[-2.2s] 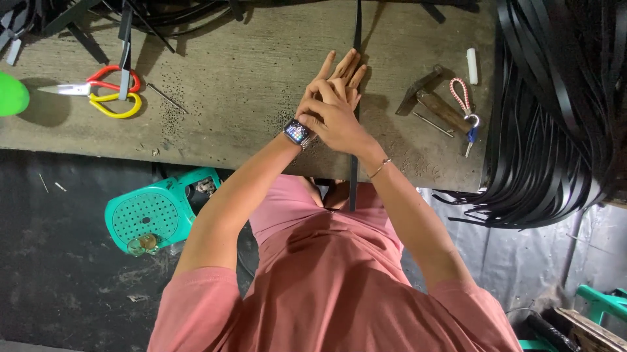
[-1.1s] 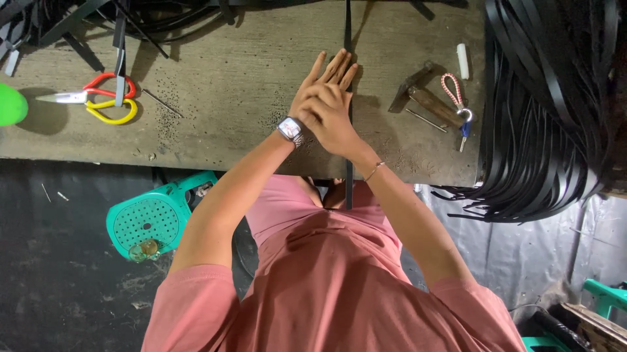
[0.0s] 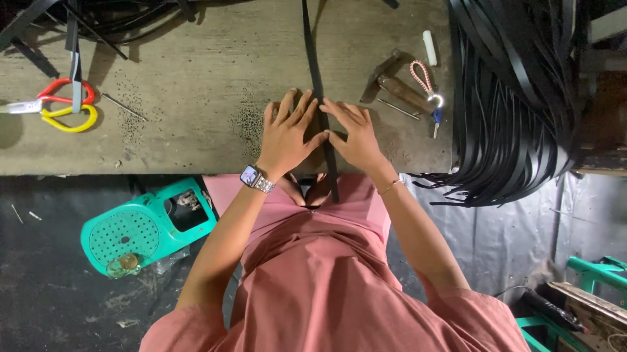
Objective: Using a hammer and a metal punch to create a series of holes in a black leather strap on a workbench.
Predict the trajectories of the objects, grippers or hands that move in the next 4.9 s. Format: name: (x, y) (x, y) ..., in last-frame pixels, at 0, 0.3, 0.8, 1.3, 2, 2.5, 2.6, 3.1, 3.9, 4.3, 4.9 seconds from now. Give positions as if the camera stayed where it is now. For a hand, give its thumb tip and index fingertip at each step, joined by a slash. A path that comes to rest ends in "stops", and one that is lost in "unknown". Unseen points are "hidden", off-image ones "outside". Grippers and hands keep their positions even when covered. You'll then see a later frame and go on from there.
black leather strap: (319, 98) (321, 104) (321, 111) (316, 114) (318, 116) (318, 101) (318, 100) (322, 123) (316, 118) (320, 115) (319, 114)
thin metal punch: (398, 109) (398, 109) (395, 112) (346, 121) (336, 122) (313, 123) (312, 124) (317, 121) (249, 94) (278, 99) (301, 100)
left hand: (328, 131)/(316, 102) (332, 142)/(324, 103) (327, 149)/(326, 110) (324, 148)/(318, 104) (325, 149)/(315, 101) (326, 144)/(317, 123) (324, 142)/(316, 125) (316, 131)/(320, 109) (264, 114)/(268, 121) (271, 109)/(285, 115) (312, 104)/(312, 106)
right hand: (331, 131)/(325, 99) (352, 122)/(343, 108) (404, 122)/(406, 126) (340, 141)/(339, 121) (333, 137)/(331, 125) (314, 117)/(313, 131) (313, 118)/(310, 130) (326, 140)/(330, 126) (312, 146)/(313, 124) (315, 144)/(318, 122) (321, 139)/(328, 111)

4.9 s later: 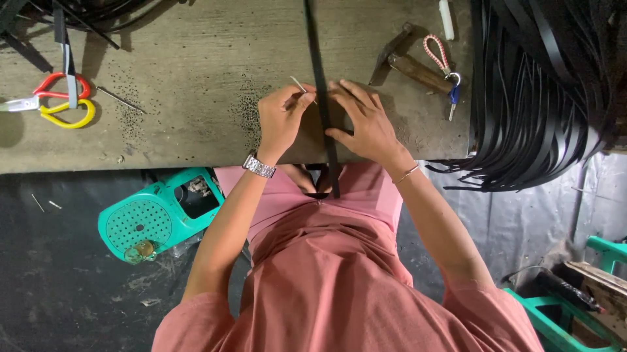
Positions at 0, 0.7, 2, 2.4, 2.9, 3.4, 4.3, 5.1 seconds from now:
black leather strap: (322, 101) (313, 90) (317, 102) (315, 111) (305, 116) (306, 116) (314, 119) (313, 115)
thin metal punch: (302, 88) (303, 95) (312, 98) (321, 100) (317, 101) (313, 96) (313, 96) (303, 89)
left hand: (313, 92)/(314, 94) (311, 98)/(312, 95) (318, 103)/(320, 103) (324, 105)/(322, 109) (322, 103)/(321, 110) (320, 102)/(321, 104) (320, 102)/(321, 102) (307, 94)/(314, 87)
right hand: (324, 129)/(330, 99) (313, 127)/(323, 103) (310, 142)/(321, 100) (313, 141)/(324, 102) (323, 141)/(334, 124) (320, 141)/(334, 126) (322, 140)/(333, 125) (322, 140)/(328, 122)

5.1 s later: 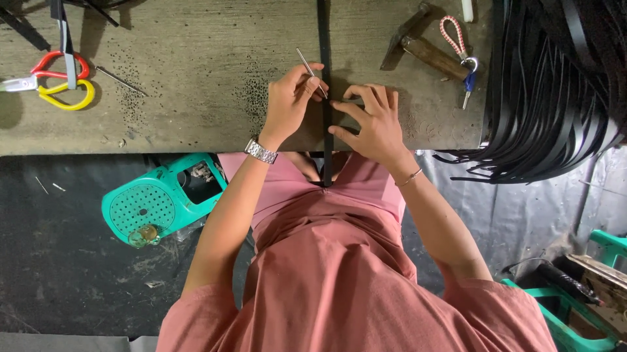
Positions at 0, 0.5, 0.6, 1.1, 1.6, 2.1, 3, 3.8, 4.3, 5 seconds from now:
black leather strap: (327, 99) (330, 98) (331, 98) (331, 99) (332, 98) (328, 100) (305, 112) (305, 112) (321, 83) (318, 92)
thin metal punch: (311, 71) (312, 72) (312, 72) (313, 72) (320, 78) (322, 80) (330, 90) (328, 87) (327, 86) (306, 76)
wooden-handled hammer: (423, 52) (423, 52) (423, 52) (423, 52) (423, 52) (423, 52) (401, 68) (396, 72) (408, 71) (408, 71)
left hand: (315, 77)/(322, 70) (321, 80)/(322, 80) (322, 81)/(322, 80) (319, 78)/(323, 78) (327, 85)/(329, 83) (327, 86)/(328, 88) (327, 92)/(326, 97) (326, 91)/(325, 96) (324, 91)/(325, 97) (312, 78)/(315, 81)
right hand: (329, 127)/(336, 107) (328, 127)/(336, 107) (327, 127)/(336, 107) (330, 125)/(337, 108) (331, 127)/(340, 111) (331, 127)/(342, 111) (393, 87)/(407, 84) (387, 93)/(398, 78) (334, 103)/(336, 83) (317, 126)/(328, 95)

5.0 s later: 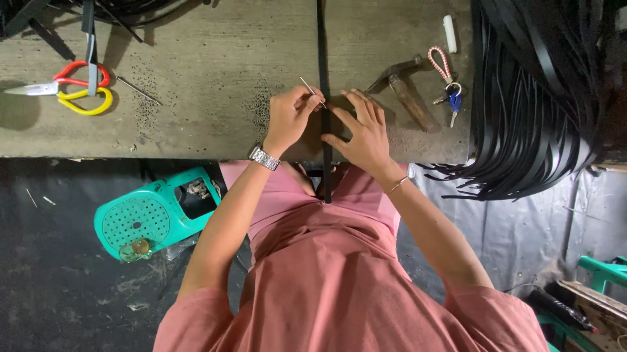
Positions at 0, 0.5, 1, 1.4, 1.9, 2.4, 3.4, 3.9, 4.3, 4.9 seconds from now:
black leather strap: (325, 102) (327, 106) (325, 116) (325, 116) (325, 116) (325, 106) (330, 107) (323, 109) stops
thin metal punch: (312, 92) (318, 94) (325, 101) (328, 105) (329, 103) (306, 85) (323, 106) (328, 117) stops
wooden-handled hammer: (405, 92) (405, 92) (405, 92) (385, 101) (391, 87) (397, 88) (397, 88) (396, 89) (357, 117) (388, 91)
left hand: (318, 93)/(320, 96) (322, 98)/(327, 100) (327, 104)/(328, 108) (326, 107)/(327, 111) (327, 106)/(327, 112) (316, 94)/(322, 98) (328, 110)/(326, 115) (323, 118)/(328, 121) stops
right hand: (320, 137)/(332, 109) (320, 136)/(335, 111) (379, 105)/(401, 86) (380, 115)/(388, 114) (385, 97)/(398, 85) (326, 123)/(331, 105) (324, 132)/(334, 110) (390, 99)/(408, 88) (362, 134)/(372, 139) (361, 113)/(358, 100)

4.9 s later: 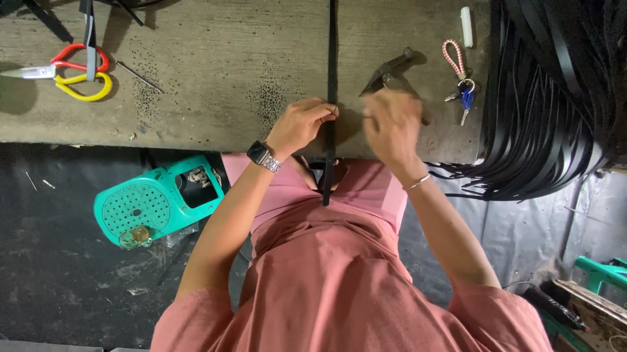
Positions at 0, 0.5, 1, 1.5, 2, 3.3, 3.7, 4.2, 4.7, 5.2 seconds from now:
black leather strap: (332, 100) (339, 92) (341, 87) (341, 93) (337, 101) (337, 101) (334, 88) (334, 102) (332, 104) (331, 109)
thin metal punch: (334, 110) (314, 82) (322, 90) (325, 90) (330, 98) (334, 99) (331, 97) (320, 89) (324, 88) (330, 96)
left hand: (328, 110)/(332, 115) (320, 86)/(324, 91) (329, 95)/(332, 98) (332, 97)/(333, 99) (327, 100)/(334, 104) (330, 101)/(333, 107) (330, 99)/(332, 103) (326, 92)/(330, 96) (330, 93)/(334, 96) (330, 100)/(335, 102)
right hand: (369, 107)/(367, 93) (329, 125)/(339, 104) (332, 127)/(339, 105) (331, 127)/(338, 105) (363, 113)/(371, 97) (397, 96)/(406, 81) (332, 115)/(340, 104) (331, 126)/(338, 101) (332, 128)/(338, 103) (379, 101)/(395, 85)

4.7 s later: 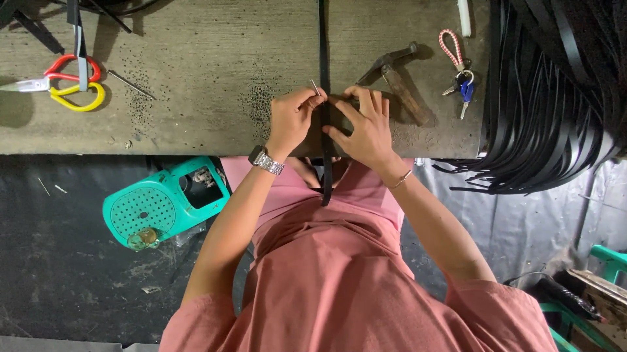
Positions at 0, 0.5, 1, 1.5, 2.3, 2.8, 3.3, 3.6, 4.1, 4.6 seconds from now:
thin metal punch: (316, 89) (323, 97) (330, 99) (326, 95) (301, 72) (311, 84) (312, 81) (310, 79) (315, 84) (325, 92)
wooden-handled hammer: (398, 83) (398, 83) (362, 97) (376, 85) (391, 80) stops
left hand: (322, 94)/(327, 97) (323, 101)/(329, 103) (327, 101)/(327, 104) (325, 101)/(327, 104) (307, 77)/(313, 83) (318, 88)/(322, 93) (318, 87)/(323, 91) (317, 85)/(321, 89) (320, 89)/(325, 93) (322, 97)/(327, 100)
right hand: (327, 129)/(332, 103) (374, 99)/(390, 82) (363, 113)/(376, 104) (373, 106)/(387, 90) (326, 119)/(332, 99) (325, 127)/(334, 106) (325, 126)/(334, 105) (325, 126)/(334, 104) (325, 127)/(335, 106) (379, 99)/(394, 82)

